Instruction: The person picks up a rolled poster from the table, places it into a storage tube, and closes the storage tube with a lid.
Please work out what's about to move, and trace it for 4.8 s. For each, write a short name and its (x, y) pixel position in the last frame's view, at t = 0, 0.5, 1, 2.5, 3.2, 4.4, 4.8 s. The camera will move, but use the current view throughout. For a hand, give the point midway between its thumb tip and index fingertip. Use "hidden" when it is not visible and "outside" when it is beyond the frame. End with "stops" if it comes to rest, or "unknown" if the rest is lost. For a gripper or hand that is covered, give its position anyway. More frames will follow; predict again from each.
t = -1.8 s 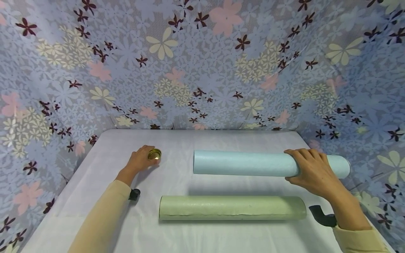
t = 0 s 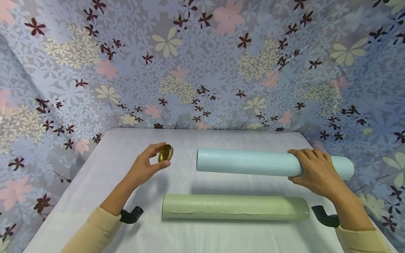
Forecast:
round gold metal lid: (166, 153) (172, 156) (179, 158) (191, 160) (192, 161) stops
left hand: (174, 152) (179, 156) (185, 157) (198, 160) (197, 158) (198, 161) (200, 161)

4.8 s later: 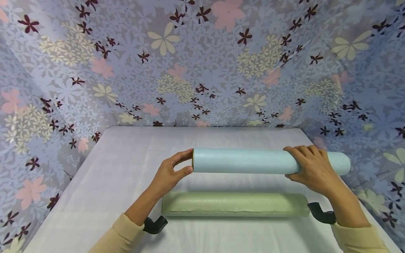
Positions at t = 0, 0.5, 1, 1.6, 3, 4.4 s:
light blue storage tube: (271, 162) (270, 160) (267, 159) (265, 158) (251, 158) (233, 166)
left hand: (198, 158) (195, 157) (192, 154) (200, 153) (201, 158) (191, 165)
right hand: (289, 162) (288, 161) (286, 159) (283, 159) (269, 159) (250, 167)

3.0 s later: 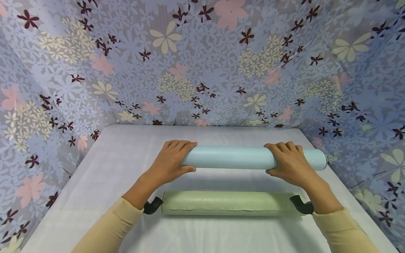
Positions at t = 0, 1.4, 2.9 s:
light blue storage tube: (252, 157) (233, 165) (230, 171)
left hand: (202, 157) (191, 164) (190, 167)
right hand: (270, 159) (250, 166) (248, 171)

